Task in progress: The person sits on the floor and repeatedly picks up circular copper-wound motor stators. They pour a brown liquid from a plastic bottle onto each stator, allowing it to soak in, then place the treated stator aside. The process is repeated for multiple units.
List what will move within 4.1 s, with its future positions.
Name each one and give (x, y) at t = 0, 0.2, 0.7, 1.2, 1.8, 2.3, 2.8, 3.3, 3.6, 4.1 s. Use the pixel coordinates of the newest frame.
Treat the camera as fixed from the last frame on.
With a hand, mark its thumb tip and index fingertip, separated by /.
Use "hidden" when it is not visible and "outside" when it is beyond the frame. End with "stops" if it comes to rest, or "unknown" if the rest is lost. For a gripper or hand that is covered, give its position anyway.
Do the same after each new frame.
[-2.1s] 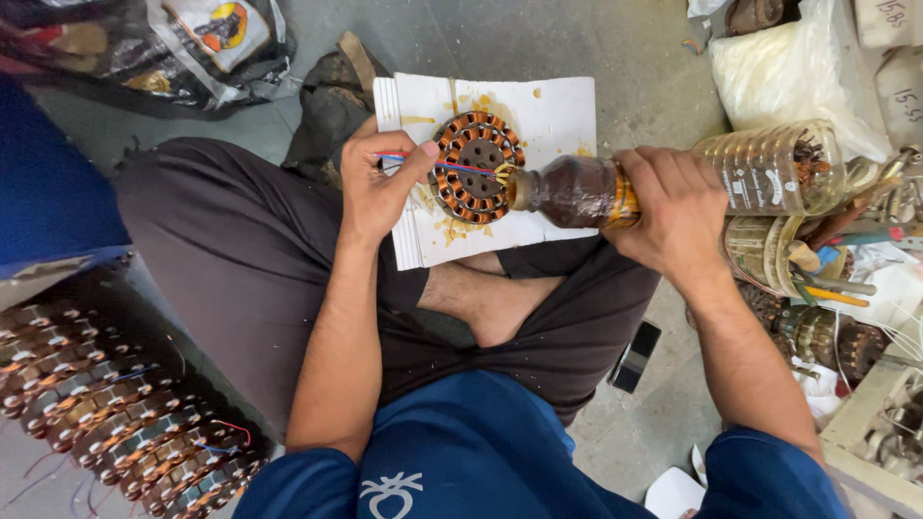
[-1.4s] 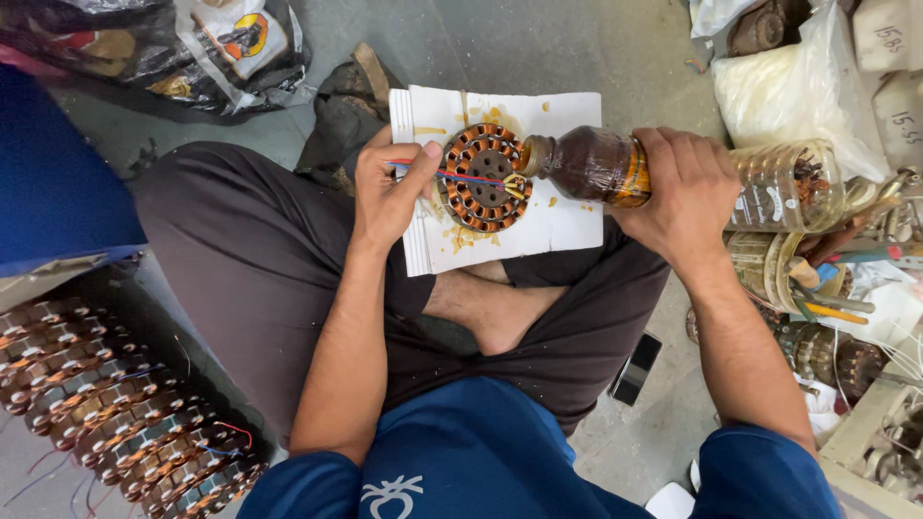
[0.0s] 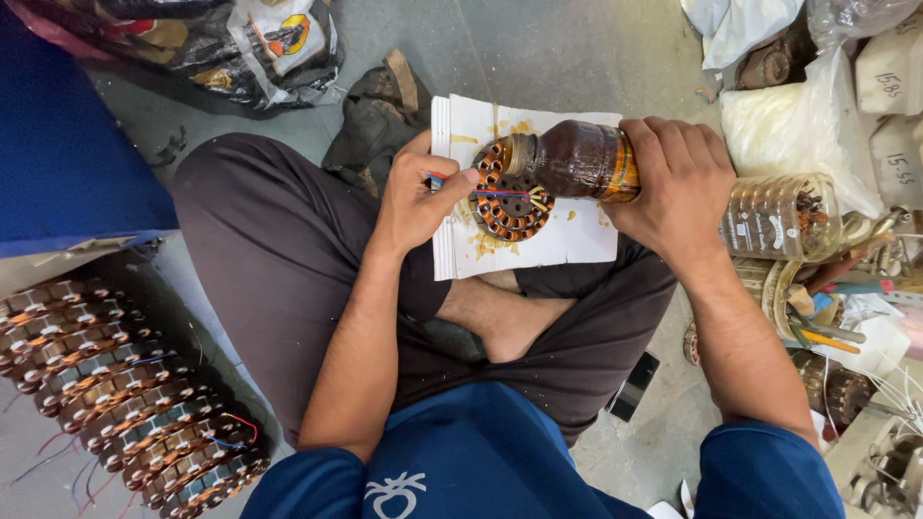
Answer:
plastic bottle of brown varnish: (594, 161) (586, 167) (585, 178) (587, 193) (597, 215) (604, 225) (619, 227) (631, 214) (634, 207) (632, 232)
left hand: (474, 177)/(457, 185) (475, 179)/(459, 187) (481, 193)/(470, 191) (476, 161)/(465, 169) stops
right hand: (612, 176)/(630, 128) (611, 181)/(618, 129) (611, 190)/(617, 139) (614, 205)/(619, 156) (623, 228)/(626, 175) (622, 241)/(632, 188) (640, 251)/(648, 195) (648, 228)/(664, 185) (642, 225)/(663, 177) (652, 249)/(663, 202)

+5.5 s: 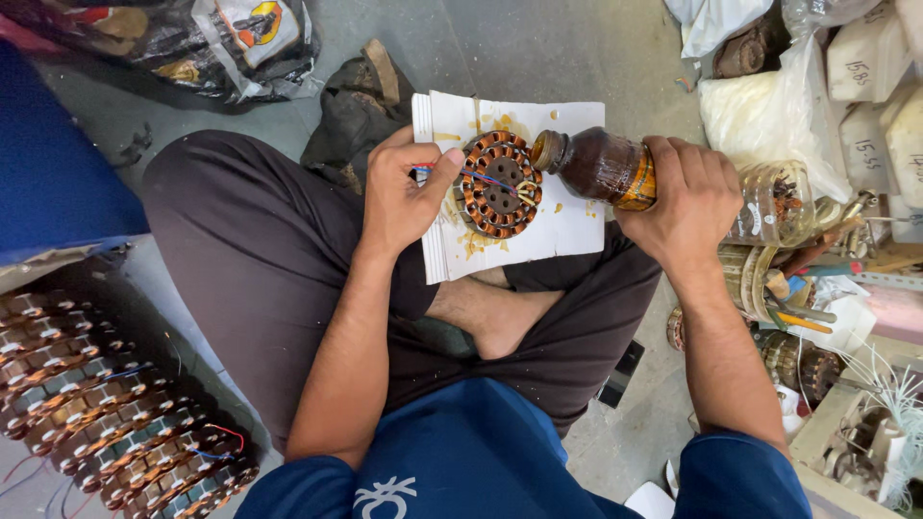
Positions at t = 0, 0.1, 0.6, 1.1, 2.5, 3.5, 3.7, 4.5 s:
plastic bottle of brown varnish: (616, 170) (614, 165) (598, 155) (586, 149) (574, 201) (589, 237) (593, 240) (610, 241)
left hand: (456, 155)/(450, 161) (457, 156)/(450, 162) (457, 162)/(445, 171) stops
right hand: (631, 189)/(650, 146) (629, 185)/(647, 143) (615, 175)/(630, 131) (605, 169)/(618, 122) (597, 215)/(603, 161) (606, 254)/(615, 202) (613, 257)/(620, 208) (623, 260)/(637, 212)

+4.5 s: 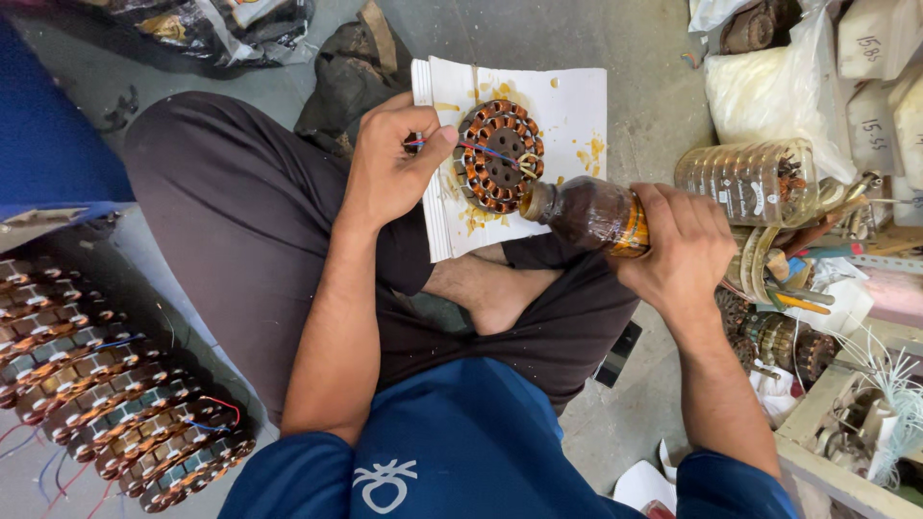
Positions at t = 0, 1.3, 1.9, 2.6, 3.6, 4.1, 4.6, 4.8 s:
plastic bottle of brown varnish: (607, 218) (626, 177) (675, 121) stops
copper-wound motor stator: (499, 156) (503, 163) (505, 171) (491, 166) outside outside outside outside
stained white paper stack: (512, 159) (512, 159) (522, 171) (506, 165) (477, 151) (470, 138) stops
left hand: (452, 130)/(432, 142) (449, 134)/(424, 147) (390, 96)/(435, 128) (382, 82)/(435, 82) (373, 57)/(403, 38) (401, 57)/(404, 34) (432, 66)/(410, 16) (436, 80)/(408, 19)
right hand: (620, 238)/(636, 187) (633, 203)/(660, 156) (628, 126)/(676, 107) (484, 240)/(527, 106) outside unknown

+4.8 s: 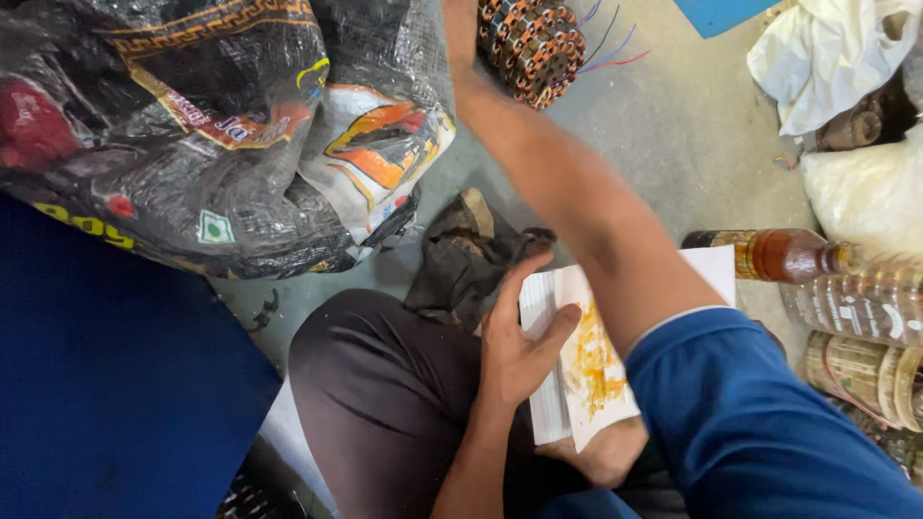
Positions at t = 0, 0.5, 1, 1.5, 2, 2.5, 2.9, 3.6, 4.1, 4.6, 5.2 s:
plastic bottle of brown varnish: (767, 255) (767, 255) (767, 255) (767, 255) (767, 255) (767, 255) (767, 255) (816, 310) (742, 373) stops
copper-wound motor stator: hidden (679, 280) (651, 401) (643, 379) (635, 380) (642, 366) (629, 371) (642, 368) stops
stained white paper stack: (606, 353) (619, 371) (624, 340) (615, 336) (625, 337) (635, 353) stops
left hand: (574, 311)/(544, 260) (578, 328)/(546, 275) (560, 327)/(530, 270) (560, 317)/(543, 288) (568, 320)/(559, 298) (598, 400)/(587, 384) (598, 373)/(576, 385) (594, 363)/(580, 376) stops
right hand: (393, 50)/outside (681, 355)/(713, 205) (640, 461)/(681, 361) (627, 430)/(669, 326) (615, 418)/(650, 326) (607, 446)/(620, 439) (769, 360)/(856, 360) (745, 320)/(842, 301) (750, 377)/(784, 350) (748, 382)/(780, 347) (758, 384)/(788, 347)

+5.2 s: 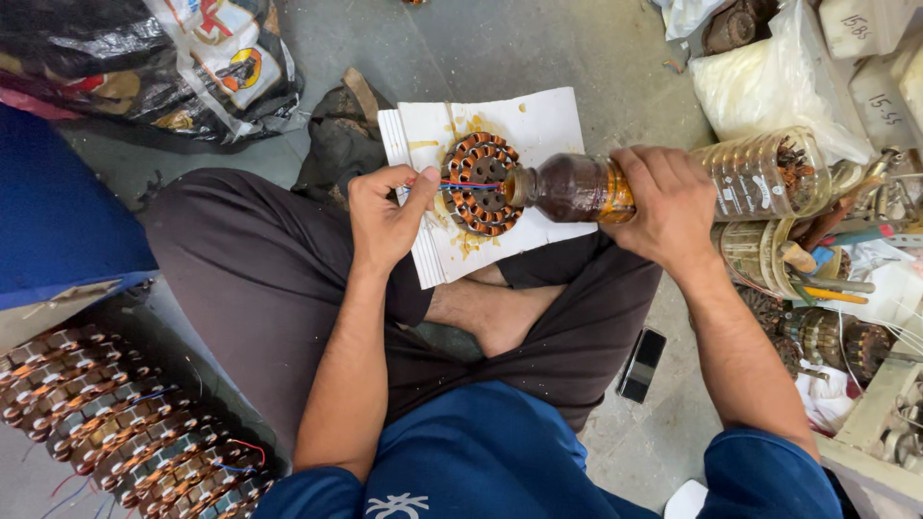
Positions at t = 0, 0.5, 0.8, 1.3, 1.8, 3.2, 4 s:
plastic bottle of brown varnish: (588, 189) (595, 187) (606, 188) (604, 174) (592, 163) (558, 144) (552, 175)
left hand: (434, 171)/(430, 194) (432, 169)/(428, 195) (430, 168)/(425, 195) (429, 168)/(424, 195) (427, 164)/(421, 197) (430, 178)/(417, 201) (433, 185)/(411, 202)
right hand: (613, 206)/(623, 151) (613, 207)/(626, 154) (624, 208)/(636, 154) (619, 196)/(633, 144) (611, 186)/(620, 130) (588, 169)/(586, 111) (584, 186)/(576, 131)

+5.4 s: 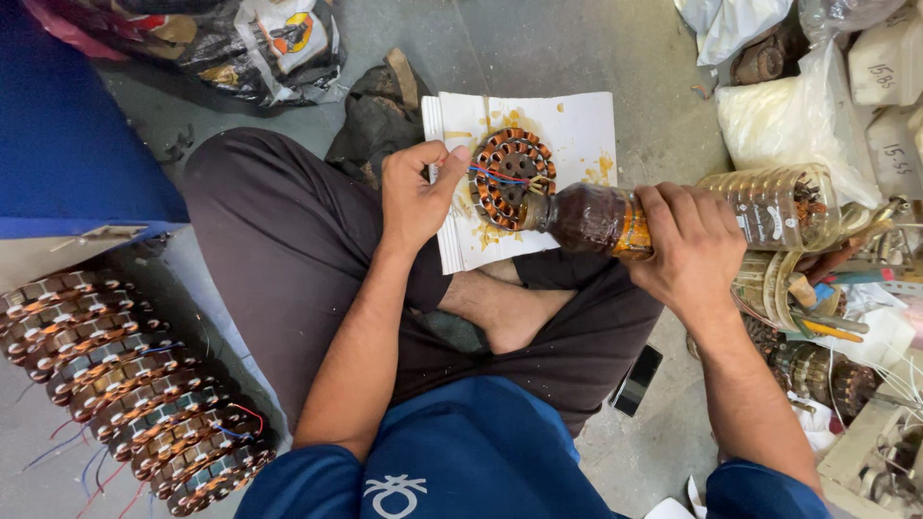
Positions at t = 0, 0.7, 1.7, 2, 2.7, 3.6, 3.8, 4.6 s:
plastic bottle of brown varnish: (609, 221) (613, 230) (631, 196) (627, 223) (634, 213) (626, 176) (621, 171) (600, 150)
right hand: (629, 238)/(642, 187) (633, 245)/(648, 195) (646, 219)/(669, 171) (648, 242)/(664, 193) (651, 233)/(669, 189) (646, 199)/(665, 158) (644, 193)/(661, 151) (623, 174)/(637, 127)

